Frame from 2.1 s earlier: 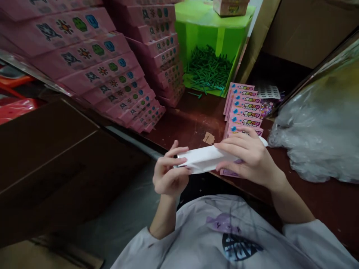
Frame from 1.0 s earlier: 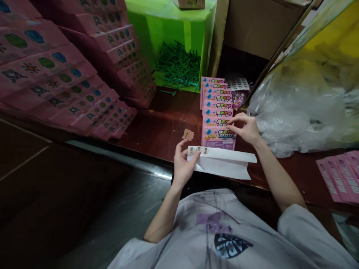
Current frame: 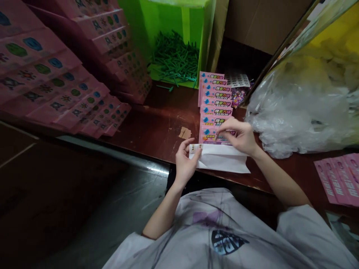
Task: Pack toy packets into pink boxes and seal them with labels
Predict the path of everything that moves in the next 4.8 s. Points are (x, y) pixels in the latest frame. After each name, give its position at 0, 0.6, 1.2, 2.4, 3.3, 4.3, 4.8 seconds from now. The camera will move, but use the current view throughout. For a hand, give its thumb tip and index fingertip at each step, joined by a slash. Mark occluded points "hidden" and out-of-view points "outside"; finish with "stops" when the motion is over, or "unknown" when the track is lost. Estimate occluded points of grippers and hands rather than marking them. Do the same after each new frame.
nearly empty white label sheet: (220, 158) (224, 162) (225, 155) (224, 160) (225, 160) outside hidden
left hand: (203, 148)/(195, 139) (205, 150)/(197, 142) (205, 140)/(206, 141) (201, 138)/(202, 150) (195, 139)/(198, 149) (259, 217)/(275, 217) (235, 198)/(245, 192)
right hand: (220, 130)/(216, 130) (217, 120)/(215, 100) (213, 129)/(215, 133) (208, 136)/(208, 140) (219, 95)/(220, 84) outside unknown

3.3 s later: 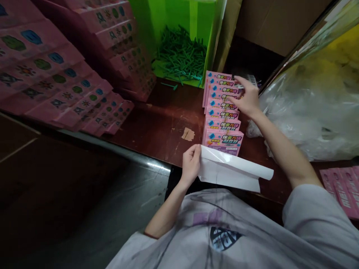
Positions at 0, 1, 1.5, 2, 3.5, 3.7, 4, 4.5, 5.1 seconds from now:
nearly empty white label sheet: (231, 168) outside hidden hidden hidden hidden hidden hidden hidden
sheet of gold oval labels: hidden hidden hidden hidden (247, 57) (220, 118) (217, 121) (223, 135) (220, 138)
left hand: (201, 144)/(202, 155) (264, 231)/(282, 232) (239, 207)/(249, 202) (172, 140)/(168, 135) (169, 139)/(171, 139) (170, 136)/(191, 122) (205, 123)/(198, 117) (184, 132)/(184, 124) (173, 136)/(173, 133)
right hand: (228, 100)/(229, 87) outside unknown

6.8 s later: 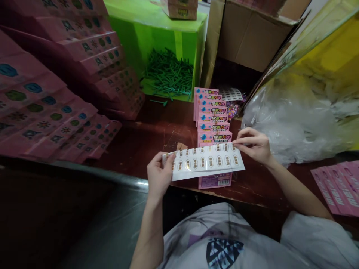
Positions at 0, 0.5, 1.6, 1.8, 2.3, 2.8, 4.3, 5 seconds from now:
sheet of gold oval labels: (205, 161) (207, 167) (200, 162) (200, 159) (195, 146) (188, 150) (192, 141) (186, 142)
left hand: (174, 155)/(172, 159) (178, 150)/(174, 156) (170, 144)/(167, 151) (165, 144)/(162, 150) (161, 143)/(159, 147) (156, 145)/(154, 149) (156, 137)/(155, 141) (149, 140)/(147, 144)
right hand: (235, 144)/(233, 144) (225, 107)/(225, 107) (212, 106)/(213, 102) (215, 102)/(217, 92) (215, 131)/(214, 130) (212, 96)/(212, 97) (208, 100)/(211, 103) (207, 91)/(207, 80)

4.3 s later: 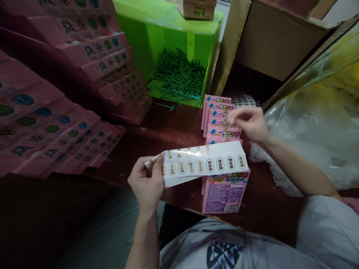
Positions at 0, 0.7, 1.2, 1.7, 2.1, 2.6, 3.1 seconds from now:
sheet of gold oval labels: (201, 161) (193, 162) (191, 163) (186, 154) (174, 153) stops
left hand: (160, 157)/(159, 160) (152, 159)/(150, 163) (153, 159)/(152, 162) (151, 153)/(149, 157) (151, 157)/(152, 160) stops
right hand: (225, 118)/(228, 121) (220, 100)/(221, 87) (203, 150)/(203, 149) (212, 111)/(208, 115) (219, 92)/(218, 93) (222, 94)/(218, 94) (222, 92)/(219, 94)

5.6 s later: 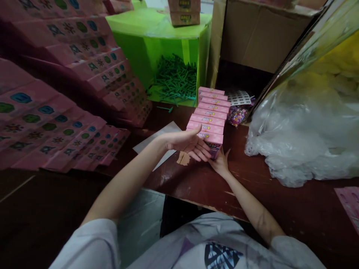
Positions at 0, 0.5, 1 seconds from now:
left hand: (209, 129)/(211, 155) (208, 107)/(211, 127) (209, 82)/(213, 93)

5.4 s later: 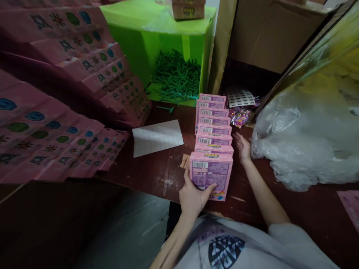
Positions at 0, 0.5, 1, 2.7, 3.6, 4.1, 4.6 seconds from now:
sheet of gold oval labels: (158, 137) (158, 137) (158, 137) (155, 212) (193, 201) (206, 198) (210, 198)
left hand: (213, 182)/(188, 167) (210, 183)/(194, 165) (172, 163)/(163, 155) unknown
right hand: (241, 134)/(235, 131) (237, 163)/(216, 165) (243, 164)/(238, 154) (184, 255)/(194, 216) (214, 198)/(209, 199) (221, 168)/(224, 167) (216, 182)/(213, 171)

